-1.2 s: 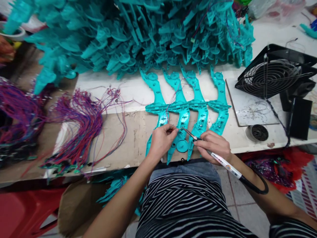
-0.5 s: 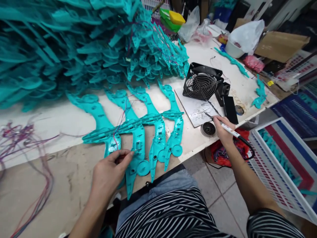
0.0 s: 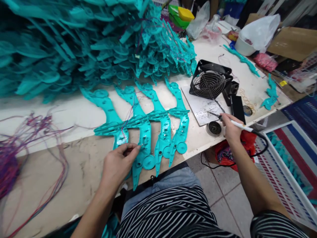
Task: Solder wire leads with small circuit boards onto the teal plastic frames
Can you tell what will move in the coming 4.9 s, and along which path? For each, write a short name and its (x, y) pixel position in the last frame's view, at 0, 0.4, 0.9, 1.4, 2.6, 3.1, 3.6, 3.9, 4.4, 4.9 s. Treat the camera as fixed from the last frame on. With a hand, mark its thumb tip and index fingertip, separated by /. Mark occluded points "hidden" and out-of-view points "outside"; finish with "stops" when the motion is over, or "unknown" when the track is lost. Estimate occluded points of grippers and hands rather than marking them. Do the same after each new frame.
white soldering iron: (236, 124) (197, 152) (152, 149) (162, 145) (180, 156) (181, 155) (182, 155) (183, 154) (176, 148) (153, 145)
red and blue wire lead with circuit board: (128, 119) (118, 123) (110, 124) (104, 125) (115, 121) (116, 121) (117, 121) (117, 122) (121, 126) hidden
left hand: (142, 145)/(140, 149) (139, 146)/(139, 150) (138, 147)/(139, 152) (137, 140)/(139, 142) (143, 138)/(144, 141) (143, 138)/(143, 141) (142, 138)/(143, 140) (143, 138)/(143, 140) (152, 148)/(147, 135) (123, 160)/(116, 159)
right hand: (224, 115)/(221, 114) (177, 144)/(172, 143) (131, 143)/(119, 138) (143, 139)/(136, 130) (159, 148)/(154, 151) (160, 147)/(155, 150) (161, 147)/(156, 150) (162, 146)/(156, 148) (155, 142)/(148, 133) (140, 143)/(133, 137)

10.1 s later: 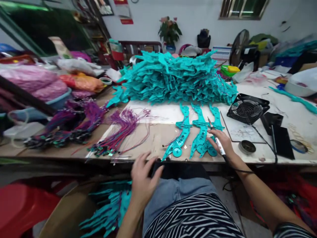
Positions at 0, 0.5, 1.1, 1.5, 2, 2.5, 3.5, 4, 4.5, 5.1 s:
white soldering iron: (219, 144) (221, 151) (222, 142) (205, 143) (206, 144) (207, 146) (200, 143) stops
teal plastic frame: (184, 126) (179, 124) (179, 124) (178, 125) (172, 127) (173, 130) (171, 125) stops
right hand: (208, 137)/(207, 133) (216, 144)/(211, 137) (218, 139)/(213, 132) (198, 139)/(196, 133) (198, 139)/(195, 134) (199, 139)/(195, 135) (192, 140)/(191, 134) stops

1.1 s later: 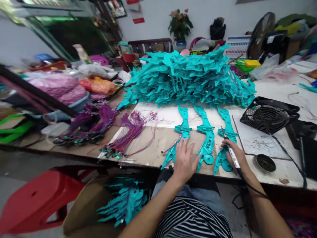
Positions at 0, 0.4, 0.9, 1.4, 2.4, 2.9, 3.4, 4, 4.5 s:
white soldering iron: (232, 155) (212, 154) (213, 156) (214, 158) (206, 155) stops
teal plastic frame: (184, 130) (184, 130) (178, 133) (178, 135) (178, 132) stops
left hand: (198, 156)/(195, 144) (174, 150)/(173, 143) (185, 125)/(183, 121) (179, 116)/(177, 118) (130, 151)/(127, 150) (124, 115)/(126, 116) (143, 149)/(141, 150) (126, 84)/(124, 86) (120, 74)/(121, 78)
right hand: (227, 150)/(222, 142) (204, 148)/(202, 142) (205, 148)/(201, 143) (205, 149)/(201, 144) (197, 150)/(197, 143) stops

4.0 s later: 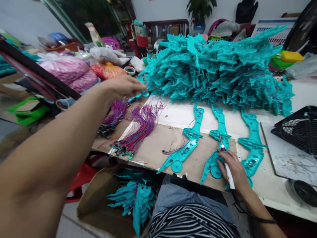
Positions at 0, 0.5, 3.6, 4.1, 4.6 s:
white soldering iron: (228, 172) (229, 172) hidden (174, 111) (177, 102)
left hand: (142, 75)/(140, 78) (137, 61)/(137, 67) unknown

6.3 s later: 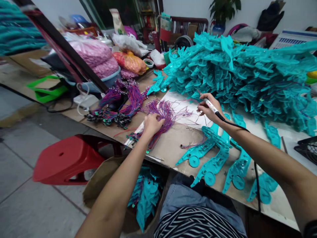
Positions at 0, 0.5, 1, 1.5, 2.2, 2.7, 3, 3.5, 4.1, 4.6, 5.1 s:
white soldering iron: (212, 107) (212, 103) (211, 102) (210, 104) (209, 98) (236, 99) outside (295, 174) (257, 165) (316, 160) (242, 121)
teal plastic frame: (211, 136) (211, 136) (211, 136) (211, 136) (211, 136) (211, 136) (211, 136) (210, 135) (199, 138) stops
red and blue wire lead with circuit board: (193, 114) (188, 105) (191, 109) (190, 104) (190, 97) (203, 87) (240, 131) (238, 150) (213, 161) (237, 149) (218, 130)
left hand: (163, 119)/(161, 118) (162, 111)/(160, 107) (193, 110)/(191, 113) (193, 104)/(186, 107) (194, 108)/(191, 111) (181, 106)/(182, 105) (191, 128)/(186, 128) (206, 152)/(204, 154) (193, 160)/(192, 160) (207, 159)/(201, 159) (212, 159)/(203, 161)
right hand: (198, 107)/(199, 99) (197, 101)/(200, 93) (195, 101)/(200, 92) (194, 104)/(197, 95) (192, 99)/(196, 90) (217, 98)/(218, 88) (287, 141)/(291, 129) (273, 162)/(269, 152) (245, 155)/(241, 150) (276, 144)/(277, 133) (238, 116)/(229, 113)

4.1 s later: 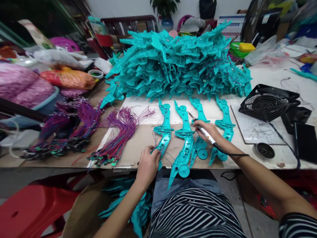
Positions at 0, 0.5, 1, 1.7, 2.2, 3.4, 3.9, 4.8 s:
white soldering iron: (206, 135) (229, 115) (191, 103) (190, 134) (194, 138) (220, 164) (217, 174) (217, 178)
red and blue wire lead with circuit board: (176, 147) (181, 128) (170, 119) (173, 139) (174, 138) (174, 132) stops
left hand: (160, 153)/(162, 154) (157, 147)/(158, 149) (163, 145)/(162, 150) (174, 146)/(172, 145) (175, 142)/(175, 144) (182, 151)/(182, 153) stops
right hand: (197, 131)/(193, 128) (207, 113)/(206, 105) (186, 100)/(179, 100) (173, 137)/(174, 128) (177, 138)/(178, 129) (203, 156)/(197, 154) (199, 164)/(192, 161) (199, 167)/(193, 162)

